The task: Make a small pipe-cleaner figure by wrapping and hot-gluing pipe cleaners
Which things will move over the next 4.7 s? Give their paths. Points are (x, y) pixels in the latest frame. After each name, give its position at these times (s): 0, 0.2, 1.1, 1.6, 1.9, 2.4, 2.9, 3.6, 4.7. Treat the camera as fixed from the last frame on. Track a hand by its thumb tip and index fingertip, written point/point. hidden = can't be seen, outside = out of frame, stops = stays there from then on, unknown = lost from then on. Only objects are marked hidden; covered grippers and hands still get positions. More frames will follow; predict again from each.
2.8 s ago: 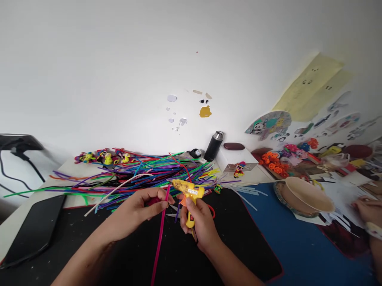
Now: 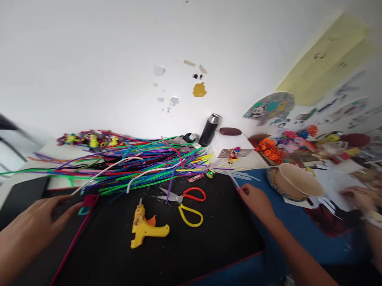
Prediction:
yellow hot glue gun: (143, 229) (143, 229) (143, 229) (155, 217) (157, 220) (156, 223) (155, 223) (156, 234) (155, 239)
long translucent glue stick: (238, 188) (237, 202) (201, 211) (203, 207) (203, 203) (201, 204) (203, 217) (199, 222) (207, 229)
left hand: (74, 202)/(69, 200) (90, 207)/(85, 200) (143, 228)/(156, 218) (145, 219)/(156, 212) (146, 224)/(157, 216) (144, 228)/(158, 221) (148, 230)/(150, 225) (148, 241)/(149, 238) (146, 247)/(155, 240)
right hand: (237, 188)/(239, 193) (231, 194)/(236, 204) (193, 216)/(194, 223) (192, 210)/(192, 216) (188, 207)/(186, 210) (186, 209)/(183, 212) (181, 219)/(177, 222) (173, 226)/(170, 233) (157, 257)/(159, 219)

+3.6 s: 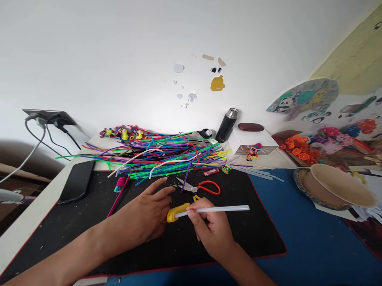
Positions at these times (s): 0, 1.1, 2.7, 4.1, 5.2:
yellow hot glue gun: (174, 214) (173, 215) (182, 196) (193, 195) (199, 158)
long magenta pipe cleaner: (111, 211) (111, 211) (95, 188) (129, 216) (161, 165)
long translucent glue stick: (213, 210) (221, 217) (218, 193) (226, 195) (226, 169)
left hand: (167, 220)/(168, 218) (165, 223)/(173, 219) (108, 182)/(104, 180) (165, 196)/(157, 206) (180, 152)/(179, 161)
right hand: (189, 209)/(185, 215) (175, 231)/(177, 202) (183, 196)/(182, 207) (191, 193)/(188, 204) (199, 157)/(190, 165)

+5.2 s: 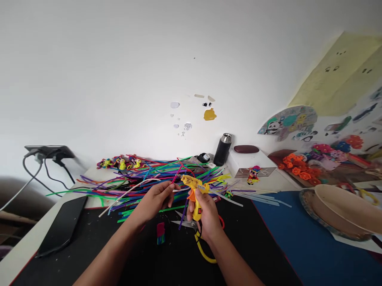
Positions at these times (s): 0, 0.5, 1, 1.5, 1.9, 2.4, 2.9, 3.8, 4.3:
yellow hot glue gun: (197, 191) (205, 192) (211, 192) (211, 191) (211, 191) (208, 193) (205, 194) (208, 193) (210, 192)
long magenta pipe cleaner: (158, 201) (158, 214) (162, 222) stops
long translucent glue stick: (226, 199) (232, 201) (247, 207) (250, 208) (250, 209) (251, 211) (252, 214) (256, 217) (258, 217)
left hand: (178, 183)/(178, 192) (181, 185)/(180, 192) (187, 193)/(185, 201) (186, 193)/(185, 203) (184, 191)/(184, 201) (186, 192)/(184, 200) (185, 189)/(183, 197) (187, 194)/(184, 203) (187, 195)/(183, 203)
right hand: (197, 187)/(189, 196) (208, 188)/(194, 196) (209, 189)/(198, 199) (209, 188)/(201, 203) (209, 188)/(200, 203) (206, 191)/(195, 199) (201, 194)/(191, 202) (205, 192)/(197, 204) (207, 191)/(199, 206)

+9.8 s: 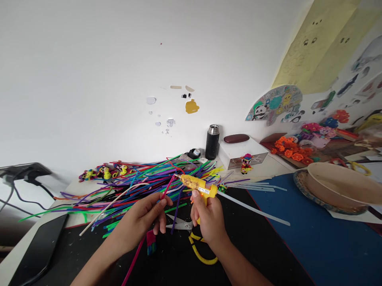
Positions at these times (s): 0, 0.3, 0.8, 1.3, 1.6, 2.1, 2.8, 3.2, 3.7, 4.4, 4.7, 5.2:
yellow hot glue gun: (200, 188) (200, 188) (200, 189) (200, 188) (200, 188) (198, 189) (196, 192) (196, 191) (196, 191) (194, 193) (193, 194) (188, 198)
long magenta pipe cleaner: (146, 232) (146, 232) (145, 233) (146, 233) (145, 232) (145, 232) (144, 233) (145, 233) (145, 233) (145, 233) (143, 235) (111, 231)
long translucent glue stick: (254, 210) (254, 210) (253, 209) (253, 208) (253, 209) (251, 208) (250, 210) (250, 210) (251, 210) (249, 210) (248, 210) (238, 206)
left hand: (168, 198)/(169, 208) (167, 197)/(168, 208) (168, 197)/(168, 209) (169, 198)/(169, 207) (169, 198)/(166, 210) (169, 198)/(166, 210) (167, 196)/(165, 207) (169, 196)/(168, 206) (169, 197)/(168, 206) (167, 195)/(165, 207) (166, 196)/(164, 206) (132, 183)/(136, 190)
right hand: (195, 189)/(192, 205) (196, 188)/(192, 206) (195, 188)/(193, 208) (196, 188)/(194, 207) (196, 188)/(193, 206) (193, 189)/(191, 207) (190, 192)/(188, 209) (190, 192)/(189, 210) (190, 192)/(190, 209) (188, 193)/(188, 211) (187, 195)/(187, 211) (179, 199)/(182, 213)

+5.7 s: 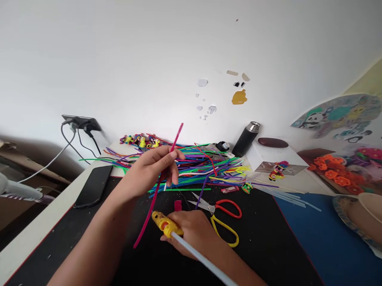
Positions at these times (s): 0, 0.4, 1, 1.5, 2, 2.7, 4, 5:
yellow hot glue gun: (168, 227) (151, 227) (151, 231) stops
long magenta pipe cleaner: (158, 187) (154, 188) (172, 200) (201, 181) (201, 182) (191, 213) (214, 234) (218, 221)
small magenta, blue and green pipe-cleaner figure: (178, 207) (178, 207) (178, 207) hidden hidden hidden (173, 207) (184, 170)
long translucent glue stick: (204, 261) (151, 263) hidden hidden hidden hidden (144, 264) (144, 264)
left hand: (183, 152)/(184, 160) (181, 151)/(183, 160) (201, 166)/(195, 176) (190, 184)/(193, 177) (189, 188)/(195, 177) (205, 187)/(206, 168) (177, 201)/(178, 197) (187, 157)/(187, 164)
right hand: (161, 238)/(168, 230) (150, 240)/(156, 222) (203, 175)/(197, 183) (209, 175)/(203, 182) (206, 177)/(204, 184) (211, 176)/(208, 181) (207, 179)/(206, 186) (202, 182)/(201, 190)

